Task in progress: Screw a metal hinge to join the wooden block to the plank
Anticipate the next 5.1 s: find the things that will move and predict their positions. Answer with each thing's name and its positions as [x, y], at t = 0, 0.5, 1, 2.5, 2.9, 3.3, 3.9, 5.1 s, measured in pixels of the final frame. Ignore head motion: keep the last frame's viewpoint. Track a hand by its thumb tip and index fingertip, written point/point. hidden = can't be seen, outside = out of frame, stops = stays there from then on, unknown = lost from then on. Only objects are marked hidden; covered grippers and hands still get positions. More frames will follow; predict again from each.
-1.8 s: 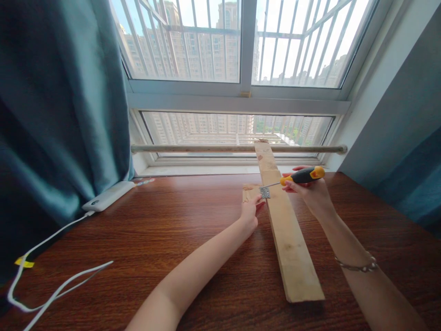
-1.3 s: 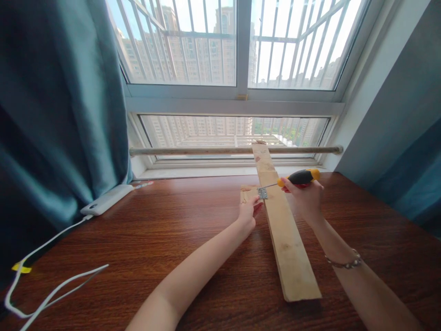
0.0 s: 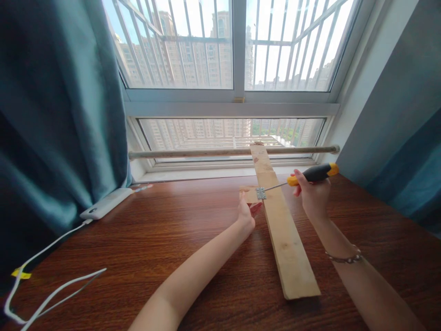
black and yellow screwdriver: [303, 177] [336, 213] [318, 224] hidden [317, 223] stops
left hand: [245, 193]/[252, 194] [253, 196]/[252, 196] [253, 196]/[252, 196] [253, 196]/[253, 196] [255, 198]/[252, 198] [256, 199]/[254, 199] [259, 201]/[257, 199] [267, 200]/[262, 195]
right hand: [297, 169]/[299, 180] [324, 194]/[325, 200] [308, 212]/[310, 208] [285, 209]/[285, 204] [280, 202]/[280, 200] [281, 202]/[278, 203] [282, 203]/[280, 204] [284, 202]/[288, 193]

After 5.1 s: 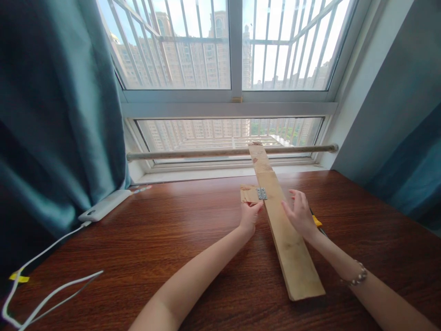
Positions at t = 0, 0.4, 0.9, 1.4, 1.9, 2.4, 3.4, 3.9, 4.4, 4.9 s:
long wooden plank: [281, 221] [281, 221] [281, 221] [281, 221] [281, 222] [282, 221] [347, 210] [351, 211] [347, 208] [348, 208]
small wooden block with hinge: [249, 194] [250, 193] [250, 192] [269, 184] [271, 191] [273, 191] [330, 181] [335, 183] [332, 181] [335, 186]
left hand: [266, 200]/[261, 195] [260, 206]/[249, 198] [262, 206]/[250, 196] [266, 203]/[262, 190] [269, 208]/[271, 197] [274, 211]/[273, 196] [294, 264]/[304, 242] [240, 270]/[251, 268] [222, 275]/[220, 286] [218, 283]/[204, 308]
right hand: [283, 202]/[286, 193] [242, 229]/[240, 210] [240, 223]/[244, 202] [258, 208]/[270, 190] [280, 207]/[282, 197] unknown

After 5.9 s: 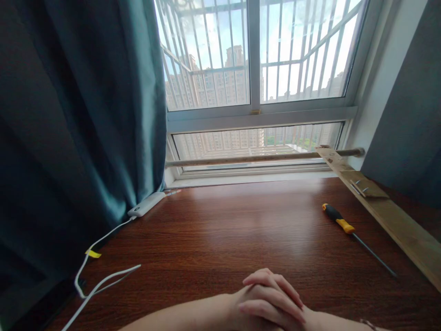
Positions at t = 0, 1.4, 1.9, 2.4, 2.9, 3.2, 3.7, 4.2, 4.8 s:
left hand: [277, 277]/[268, 265] [273, 286]/[275, 280] [271, 282]/[265, 269] [266, 280]/[257, 267] [268, 278]/[262, 268] [263, 276]/[256, 272] [258, 278]/[256, 278] unknown
right hand: [267, 324]/[254, 320] outside/[242, 307] outside/[241, 308] outside/[241, 318] outside outside outside/[243, 330] outside outside

